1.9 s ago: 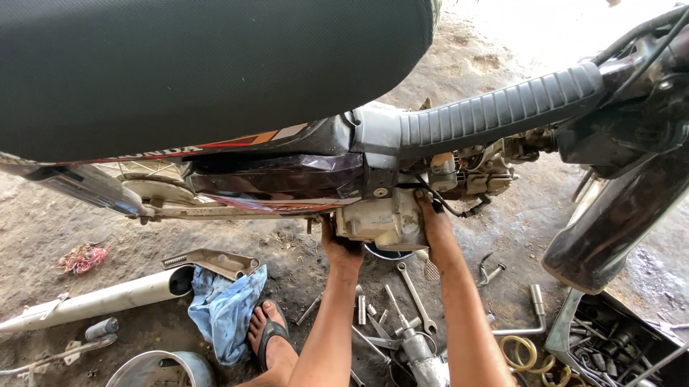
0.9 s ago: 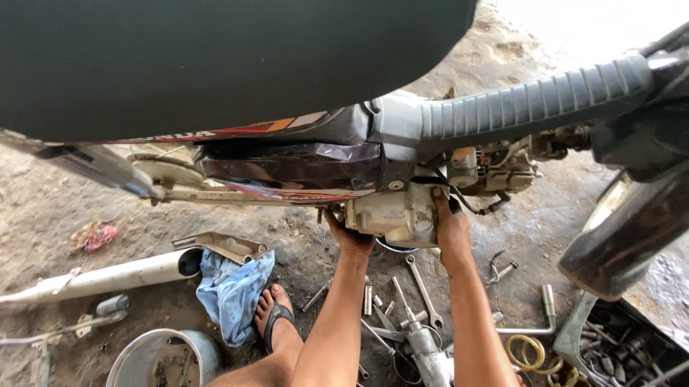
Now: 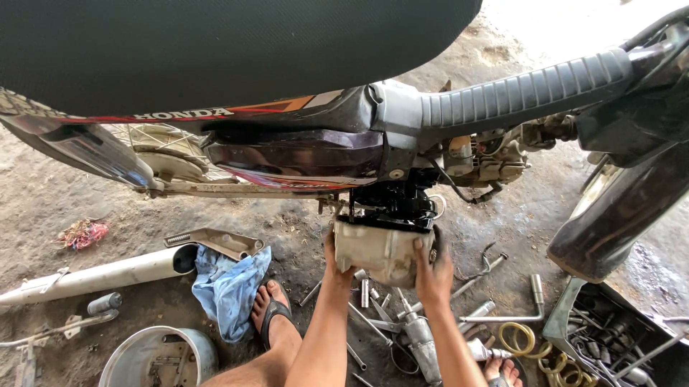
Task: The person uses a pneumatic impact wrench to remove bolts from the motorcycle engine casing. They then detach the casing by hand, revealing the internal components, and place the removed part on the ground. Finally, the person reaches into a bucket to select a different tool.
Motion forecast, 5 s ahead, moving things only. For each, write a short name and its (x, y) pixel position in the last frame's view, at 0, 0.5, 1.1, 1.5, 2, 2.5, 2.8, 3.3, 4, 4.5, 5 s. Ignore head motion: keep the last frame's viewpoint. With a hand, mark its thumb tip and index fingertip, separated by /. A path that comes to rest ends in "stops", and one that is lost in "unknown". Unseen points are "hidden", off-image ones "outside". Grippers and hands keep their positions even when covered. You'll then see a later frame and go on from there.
silver engine casing cover: (382, 250) (365, 272) (348, 267) (329, 263) (326, 267) (324, 264) (320, 263) (299, 251) (280, 229) (270, 234) (270, 234)
blue rag: (229, 288) (229, 288) (229, 288) (229, 288) (229, 288) (229, 288) (229, 288) (229, 288) (229, 288) (230, 268) (233, 312)
left hand: (327, 230)/(346, 231) (311, 248)/(334, 250) (298, 234)/(319, 246) (274, 227)/(294, 234) (278, 278)/(280, 248) (279, 272)/(286, 257) (282, 281)/(273, 256) (265, 261)/(272, 261) (251, 233)/(251, 232) (257, 303)/(236, 280) (290, 289)/(280, 283)
right hand: (418, 241)/(437, 228) (395, 302)/(420, 257) (376, 308)/(406, 246) (363, 308)/(392, 243) (371, 318)/(394, 254) (372, 309)/(388, 251) (363, 302)/(380, 252) (352, 286)/(360, 256) (357, 283)/(362, 267) (345, 297)/(347, 283) (316, 317)/(317, 303)

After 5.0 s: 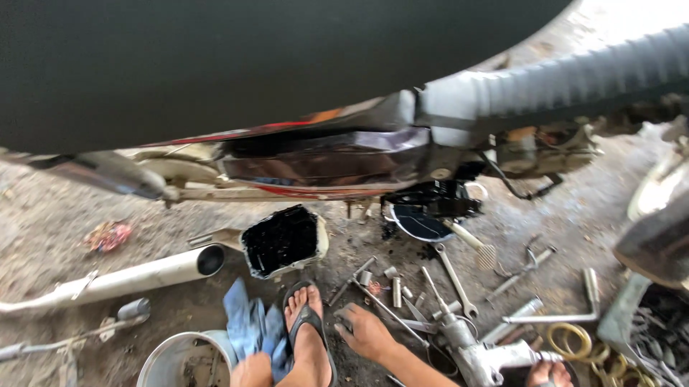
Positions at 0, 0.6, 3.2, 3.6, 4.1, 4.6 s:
blue rag: (254, 326) (259, 323) (271, 346) (253, 350) (296, 337) (296, 337)
left hand: (313, 294)/(304, 287) (297, 348)/(291, 317) (249, 337)/(242, 347) (286, 325)/(272, 311) (358, 307)/(355, 287) (412, 313)/(407, 298)
right hand: (338, 328)/(339, 313) (431, 222)/(423, 221) (300, 358)/(306, 347) (427, 339)/(427, 336) (599, 375)/(579, 356) (527, 363)/(525, 337)

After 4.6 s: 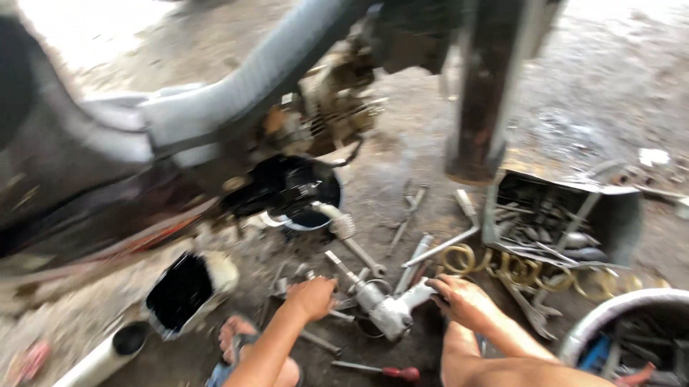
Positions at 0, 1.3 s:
left hand: (334, 305)/(328, 292) (344, 277)/(344, 268)
right hand: (437, 305)/(429, 283) (638, 271)/(636, 264)

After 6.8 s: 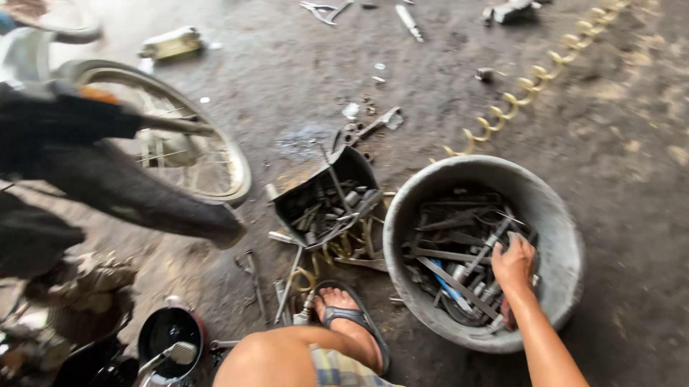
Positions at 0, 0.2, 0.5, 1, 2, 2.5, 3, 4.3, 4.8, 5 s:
long T-handle socket wrench: (336, 183) (336, 183) (336, 183) (336, 183) (336, 183) (323, 162) (321, 160) (331, 167) stops
right hand: (493, 243)/(506, 229) (452, 236)/(460, 223) (400, 224)/(402, 210) (346, 194)/(344, 186) (322, 222)/(322, 223) (313, 196)/(310, 188) (326, 169)/(318, 156) (308, 222)/(312, 207) (309, 206)/(305, 187) (310, 207)/(305, 187)

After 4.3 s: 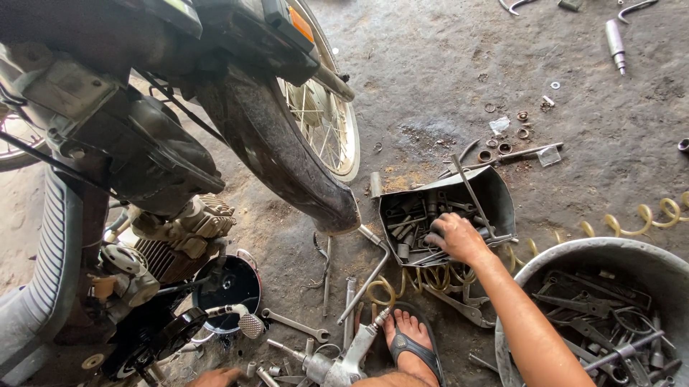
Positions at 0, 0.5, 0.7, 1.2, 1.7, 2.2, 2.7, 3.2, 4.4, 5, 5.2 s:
left hand: (387, 317)/(398, 307) (387, 317)/(400, 305) (386, 317)/(400, 306) (386, 318)/(399, 305) (386, 317)/(400, 304) (386, 315)/(400, 306) (387, 315)/(403, 303) (388, 313)/(403, 301) outside outside outside
right hand: (427, 243)/(434, 228) (430, 224)/(431, 202) (430, 225)/(431, 203) (426, 229)/(427, 208) (425, 225)/(430, 215) (413, 245)/(421, 241) (400, 268)/(410, 258) (402, 270)/(409, 254) (400, 232)/(402, 205) (407, 233)/(412, 212) (414, 238)/(423, 215)

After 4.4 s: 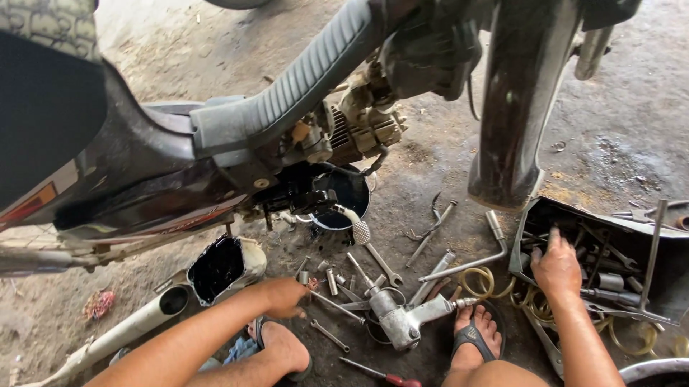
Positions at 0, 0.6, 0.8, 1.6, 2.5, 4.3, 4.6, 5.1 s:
pneumatic impact wrench: (401, 319) (401, 319) (401, 319) (401, 319) (414, 306) (453, 259) stops
red-handled screwdriver: (385, 376) (385, 376) (385, 376) (385, 376) (385, 376) hidden (475, 322) (408, 286)
left hand: (301, 318)/(303, 299) (296, 320)/(295, 301) (294, 329)/(293, 309) (291, 344)/(293, 325) (320, 321)/(322, 319) unknown
right hand: (533, 251)/(557, 228) (540, 257)/(560, 242) (542, 266)/(567, 252) (574, 287)/(590, 276) (455, 327)/(447, 309) outside (551, 348)/(559, 318) (435, 326)/(439, 311)

